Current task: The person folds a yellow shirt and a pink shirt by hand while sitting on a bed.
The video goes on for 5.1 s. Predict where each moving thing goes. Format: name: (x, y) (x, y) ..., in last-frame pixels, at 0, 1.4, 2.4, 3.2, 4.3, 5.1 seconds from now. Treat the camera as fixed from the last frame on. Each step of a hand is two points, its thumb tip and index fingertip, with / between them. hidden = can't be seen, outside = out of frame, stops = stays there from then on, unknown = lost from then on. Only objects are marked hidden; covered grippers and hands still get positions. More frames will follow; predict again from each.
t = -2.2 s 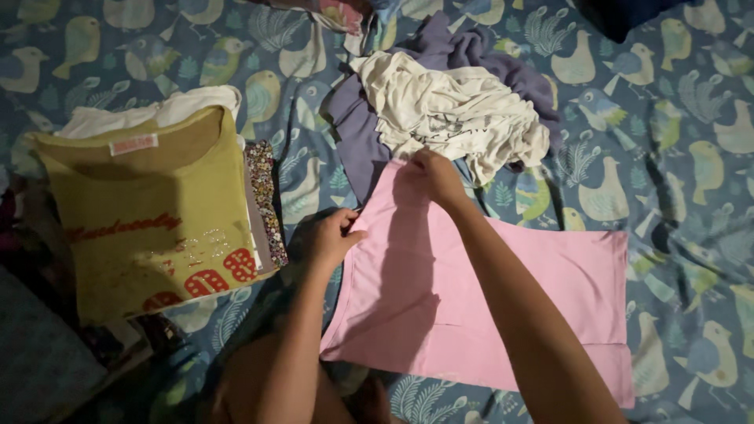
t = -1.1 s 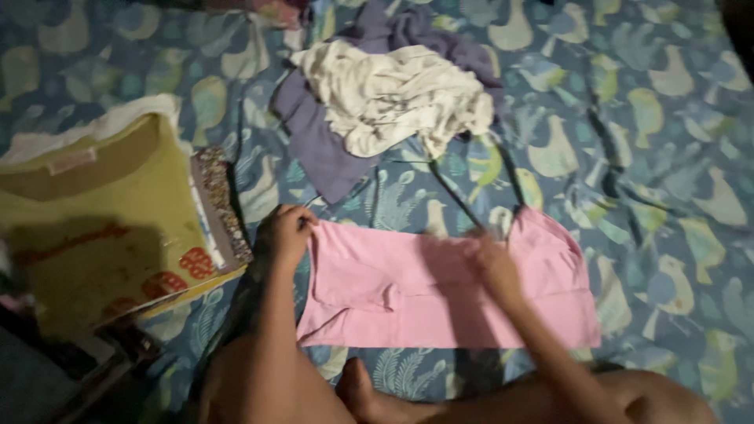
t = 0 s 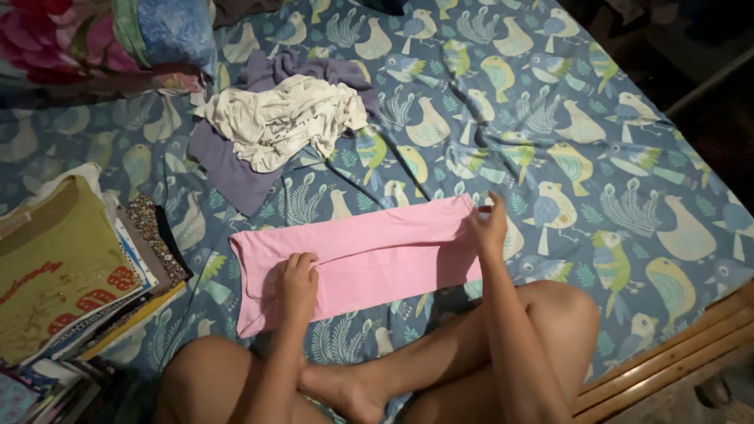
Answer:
left hand: (314, 269)/(315, 258) (358, 257)/(343, 229) (357, 255)/(341, 228) (355, 255)/(339, 227) (354, 254)/(339, 227) (331, 260)/(318, 238)
right hand: (470, 217)/(492, 193) (457, 199)/(463, 195) (394, 232)/(402, 206) (372, 238)/(380, 208) (440, 209)/(453, 187) (418, 220)/(433, 196)

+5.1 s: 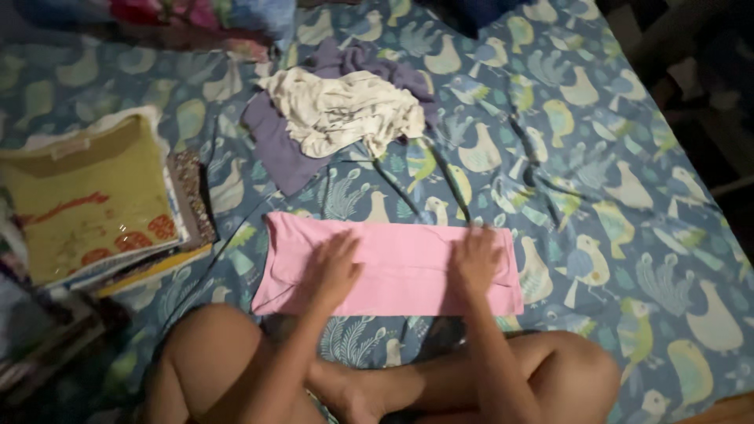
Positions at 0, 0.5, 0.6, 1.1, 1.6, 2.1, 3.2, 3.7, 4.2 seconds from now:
pink shirt: (395, 269) (382, 270) (381, 269) (384, 273) (379, 269) (384, 264) (384, 262) (390, 267) (391, 269)
left hand: (358, 262)/(352, 237) (281, 264)/(269, 263) (280, 264)/(268, 262) (274, 257)/(265, 259) (266, 242)/(263, 240) (283, 218)/(285, 210) (273, 215)/(278, 207) (321, 234)/(318, 211) (315, 237)/(299, 213)
right hand: (453, 244)/(472, 225) (384, 267)/(400, 238) (371, 278)/(383, 247) (315, 278)/(318, 250) (285, 277)/(282, 258) (277, 284)/(280, 270) (334, 226)/(343, 228) (323, 245)/(326, 218) (319, 296)/(331, 262)

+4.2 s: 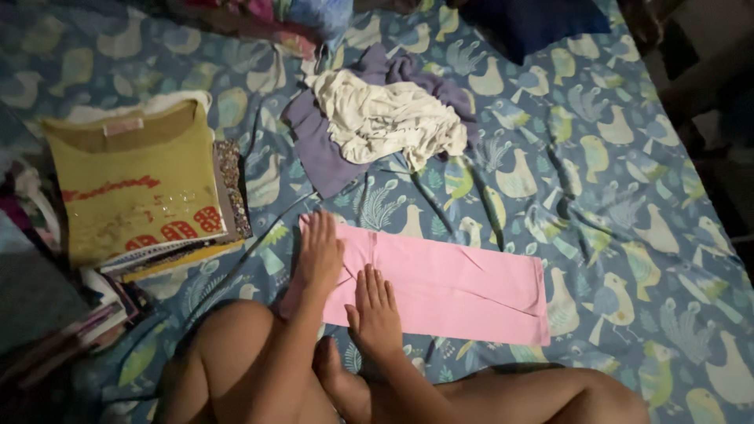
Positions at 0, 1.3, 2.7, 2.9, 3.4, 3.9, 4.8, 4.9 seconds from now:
pink shirt: (422, 285) (416, 279) (337, 262) (336, 260) (343, 265) (398, 291) (396, 304) (397, 302)
left hand: (344, 242)/(331, 216) (395, 313)/(388, 282) (289, 255)/(279, 245) (283, 257)/(273, 249) (283, 260)/(269, 262) (346, 291)/(338, 280) (363, 278)/(357, 249) (363, 278)/(357, 248)
right hand: (349, 305)/(364, 271) (532, 289)/(533, 293) (430, 314)/(434, 294) (428, 310)/(431, 293) (390, 273)/(400, 274) (457, 302)/(462, 306) (425, 296)/(447, 276) (402, 304)/(420, 280)

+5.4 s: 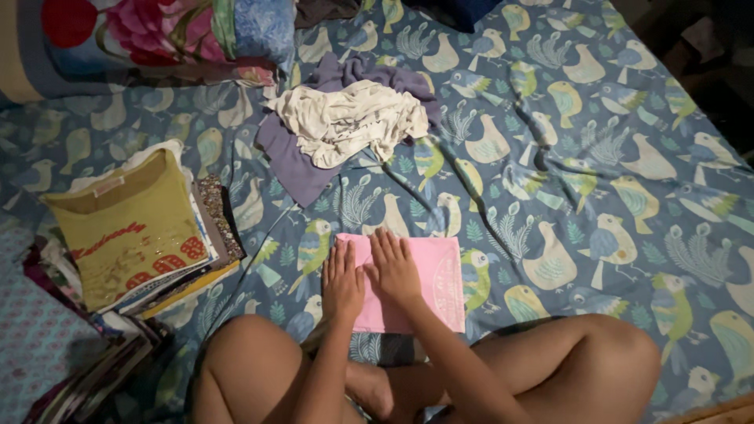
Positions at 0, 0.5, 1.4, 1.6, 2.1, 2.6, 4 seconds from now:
left hand: (360, 268)/(349, 241) (360, 266)/(349, 241) (355, 239)/(346, 235) (344, 235)/(338, 235) (344, 239)/(336, 240) (433, 274)/(422, 251) (358, 267)/(344, 243)
right hand: (366, 265)/(375, 235) (364, 275)/(367, 247) (427, 266)/(441, 240) (428, 265)/(442, 239) (429, 266)/(443, 240) (429, 266)/(443, 238) (365, 296)/(366, 266)

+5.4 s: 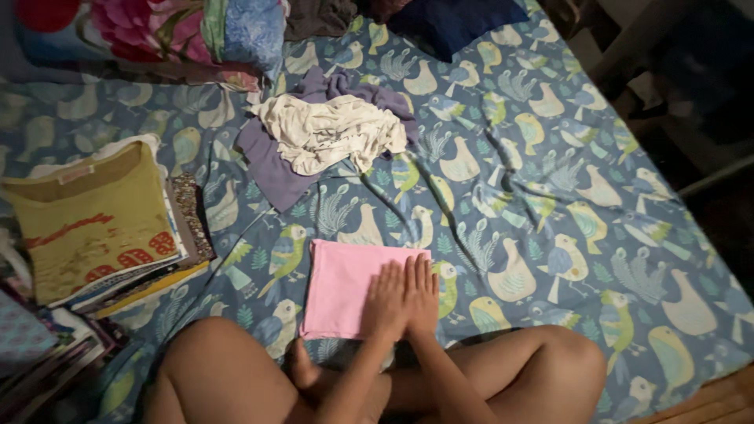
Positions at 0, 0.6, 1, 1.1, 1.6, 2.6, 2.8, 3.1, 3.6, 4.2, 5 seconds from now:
left hand: (405, 288)/(392, 264) (344, 277)/(333, 250) (343, 277)/(333, 251) (343, 277)/(334, 251) (341, 276)/(334, 252) (394, 289)/(382, 263) (396, 276)/(387, 250) (350, 258)/(338, 234) (342, 280)/(328, 252) (339, 280)/(326, 253) (337, 303)/(332, 288)
right hand: (400, 283)/(414, 257) (355, 310)/(366, 276) (346, 271)/(359, 243) (347, 285)/(356, 257) (346, 275)/(350, 245) (398, 284)/(414, 258) (397, 284)/(413, 259) (396, 285)/(412, 260) (348, 292)/(354, 262) (349, 297)/(356, 266) (411, 291)/(430, 266)

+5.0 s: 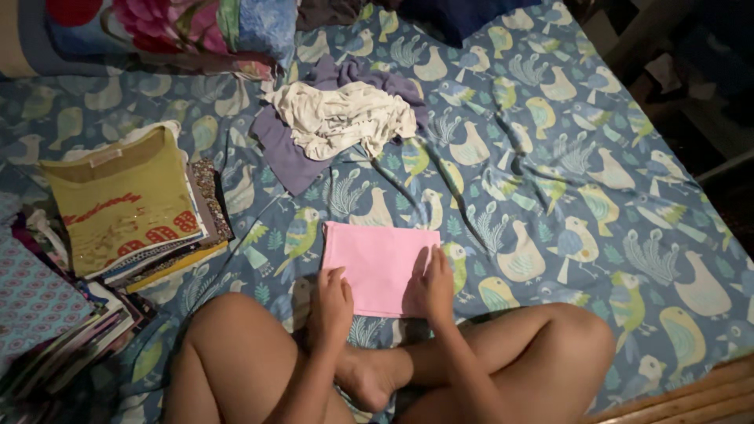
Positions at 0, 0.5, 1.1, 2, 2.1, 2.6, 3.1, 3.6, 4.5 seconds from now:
pink shirt: (379, 271) (372, 250) (395, 273) stops
left hand: (345, 283)/(340, 269) (343, 233)/(360, 238) (355, 278)/(354, 276) (392, 279)/(385, 256) (403, 276)/(394, 251) (356, 262)/(343, 238) (354, 262)/(343, 238) (355, 262)/(344, 239) (365, 268)/(354, 244)
right hand: (417, 273)/(435, 248) (405, 255)/(402, 247) (388, 339)/(384, 312) (407, 271)/(426, 249) (408, 271)/(428, 249) (383, 280)/(399, 254) (360, 266)/(371, 238) (365, 270)/(367, 241) (409, 264)/(427, 241)

